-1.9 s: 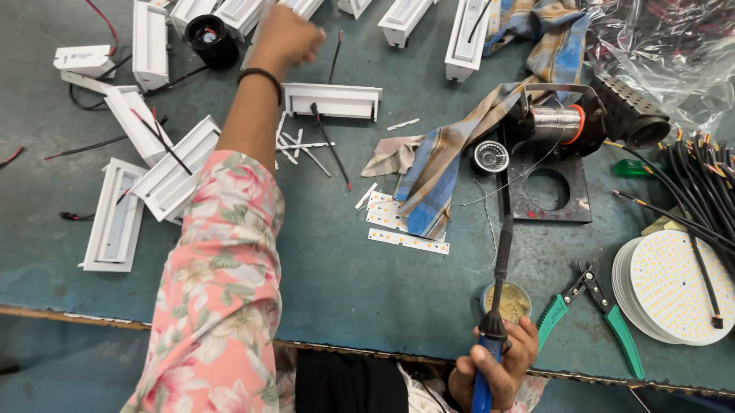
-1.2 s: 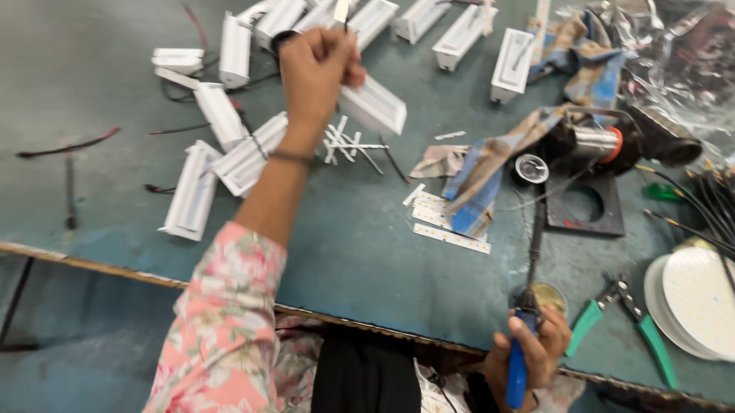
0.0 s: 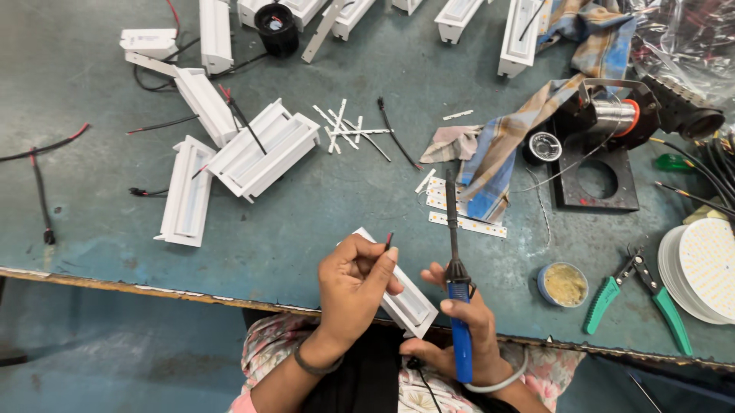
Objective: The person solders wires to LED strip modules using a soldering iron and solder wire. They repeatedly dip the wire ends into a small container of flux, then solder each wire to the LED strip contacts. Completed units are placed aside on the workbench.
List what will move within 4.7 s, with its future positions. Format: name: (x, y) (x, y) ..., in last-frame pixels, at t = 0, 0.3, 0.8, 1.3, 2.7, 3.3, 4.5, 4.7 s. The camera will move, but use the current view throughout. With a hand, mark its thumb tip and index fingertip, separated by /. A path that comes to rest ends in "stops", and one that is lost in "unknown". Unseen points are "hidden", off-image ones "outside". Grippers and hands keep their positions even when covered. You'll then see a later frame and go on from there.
blue-handled soldering iron: (457, 275) (445, 232) (532, 256) (620, 283) (527, 286) (502, 293) (545, 281) (548, 285)
white light housing with wire: (393, 285) (369, 253) (366, 272) (379, 271) (377, 267) (375, 266) (381, 273) (381, 274)
small blue flux tin: (563, 285) (563, 285) (563, 285) (563, 285) (467, 303) (449, 310) (469, 314) (469, 315)
left hand: (393, 254)/(385, 257) (364, 252)/(357, 251) (423, 292)/(427, 281) (438, 296)/(449, 286) (426, 302)/(421, 299) (422, 300)/(412, 302) (416, 297)/(410, 305) (415, 299)/(408, 307)
right hand: (407, 345)/(444, 304) (411, 277)/(428, 256) (470, 284)/(513, 272) (528, 302)/(598, 292) (455, 331)/(500, 314) (440, 341)/(477, 321) (464, 344)/(536, 307) (463, 348)/(536, 312)

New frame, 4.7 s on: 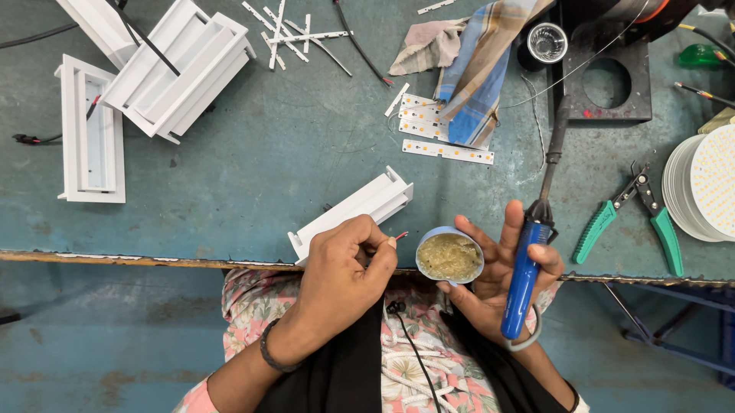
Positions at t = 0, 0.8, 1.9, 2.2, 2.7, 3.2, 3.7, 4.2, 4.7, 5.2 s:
blue-handled soldering iron: (539, 217) (528, 227) (525, 227) (515, 242) (500, 246) (518, 232) (498, 246) (512, 238) (649, 216) (471, 134)
white light housing with wire: (350, 216) (355, 216) (355, 216) (354, 216) (354, 216) (354, 216) (353, 216) (355, 217) (353, 218) (350, 172)
small blue flux tin: (449, 256) (435, 260) (434, 260) (431, 258) (425, 261) (435, 256) (425, 264) (435, 256) (553, 214) (555, 210)
left hand: (388, 242)/(380, 252) (398, 253)/(384, 260) (400, 252)/(384, 258) (400, 252)/(384, 258) (401, 251)/(387, 258) (399, 253)/(385, 258) (399, 254)/(383, 259) (398, 253)/(383, 258) (406, 259)/(398, 251) (384, 221)/(390, 208)
right hand: (443, 287)/(523, 249) (430, 285)/(500, 266) (428, 286)/(496, 266) (422, 285)/(483, 278) (419, 288)/(471, 281) (425, 284)/(489, 269) (417, 295)/(470, 281) (425, 286)/(486, 271) (525, 234)/(614, 221) (462, 191)/(459, 155)

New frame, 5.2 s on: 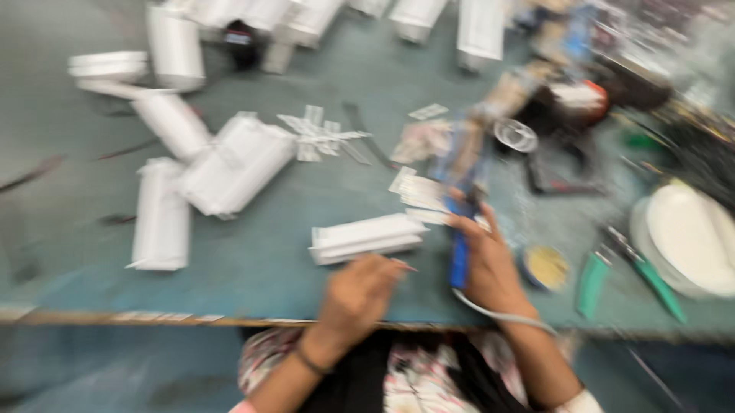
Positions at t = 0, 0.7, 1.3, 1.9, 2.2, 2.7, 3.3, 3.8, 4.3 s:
blue-handled soldering iron: (465, 204) (469, 237) (473, 270) (484, 267) (486, 272) (519, 286) (530, 290) (544, 293) (565, 302)
white LED strip module: (442, 218) (452, 228) (429, 286) (445, 285) stops
left hand: (397, 278)/(401, 267) (406, 258)/(403, 251) (394, 291)/(391, 286) (419, 305)/(423, 295) (417, 306)/(420, 297) (419, 301)/(421, 293) (420, 297)/(416, 291) (420, 293)/(414, 287) (421, 287)/(412, 284)
right hand: (464, 253)/(457, 221) (472, 226)/(470, 209) (447, 301)/(458, 296) (445, 296)/(467, 289) (443, 301)/(471, 295) (468, 314)/(504, 313) (477, 317)/(515, 318) (491, 320)/(531, 321) (514, 329)/(556, 329)

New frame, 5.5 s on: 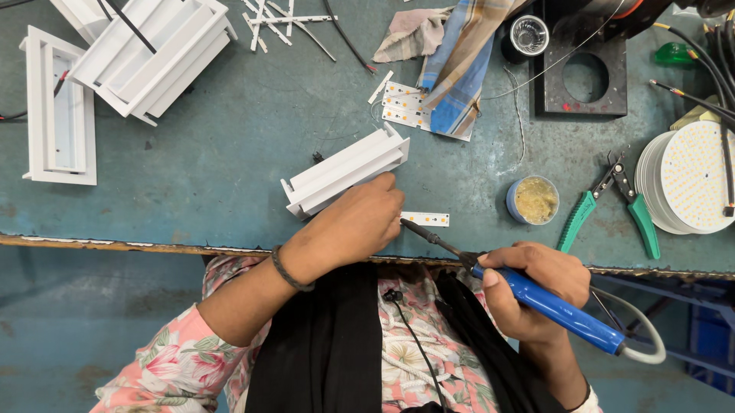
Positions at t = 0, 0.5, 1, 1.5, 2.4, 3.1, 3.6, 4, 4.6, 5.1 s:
blue-handled soldering iron: (505, 279) (524, 278) (614, 216) (610, 206) (643, 252) (555, 266) (523, 272) (520, 273) (522, 275) (511, 270)
white light housing with wire: (346, 169) (344, 169) (335, 173) (337, 173) (344, 173) (361, 165) (357, 168) (352, 169) (348, 169) (346, 169)
right hand: (487, 265)/(492, 256) (514, 261)/(514, 254) (610, 196)/(610, 194) (596, 188)/(600, 184) (697, 251)/(665, 239) (569, 261)/(563, 254) (515, 262)/(517, 250) (516, 262)/(516, 251) (514, 261)/(516, 252) (500, 260)/(501, 251)

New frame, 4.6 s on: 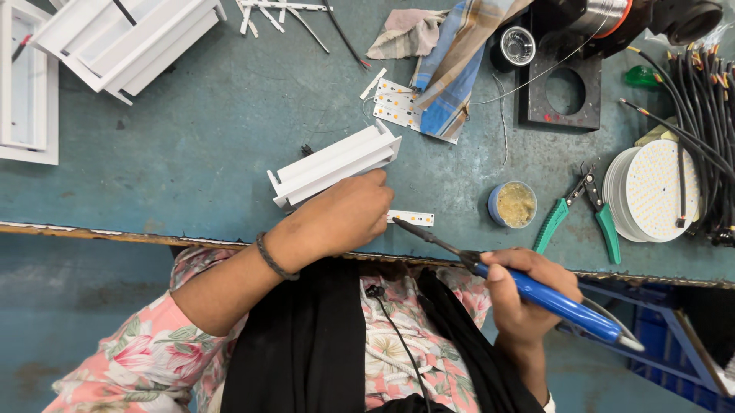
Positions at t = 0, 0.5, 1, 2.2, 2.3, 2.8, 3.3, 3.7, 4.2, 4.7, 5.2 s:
blue-handled soldering iron: (501, 275) (491, 271) (503, 281) (494, 271) (491, 272) (493, 274) (489, 272) (502, 273) (488, 270) (505, 273) (547, 233)
right hand: (494, 262)/(496, 254) (481, 261)/(482, 252) (486, 262)/(497, 271) (476, 252)/(484, 248) (472, 253)/(478, 248) (476, 253)/(482, 251) (469, 251)/(473, 248) (484, 254)/(490, 249) (467, 251)/(471, 246) (485, 251)/(489, 249) (536, 269)/(550, 233)

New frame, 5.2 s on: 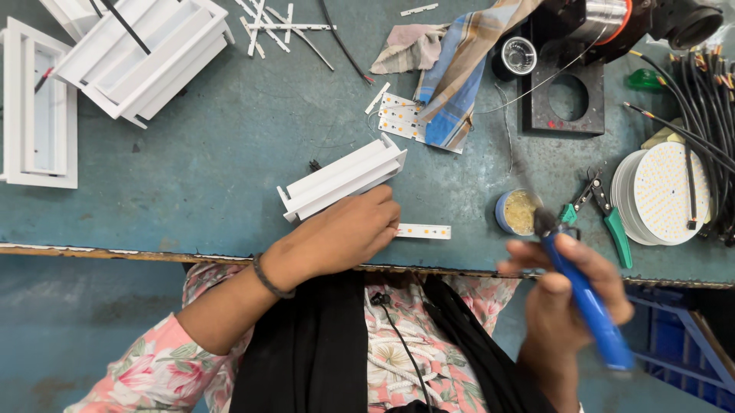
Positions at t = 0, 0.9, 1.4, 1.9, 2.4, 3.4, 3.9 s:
blue-handled soldering iron: (556, 241) (480, 200) (476, 227) (460, 211) (454, 210) stops
white LED strip module: (423, 231) (409, 222) (415, 231) (412, 233) stops
right hand: (546, 277)/(559, 241) (410, 239)/(454, 223) (424, 244)/(455, 246) (412, 237)/(439, 229) stops

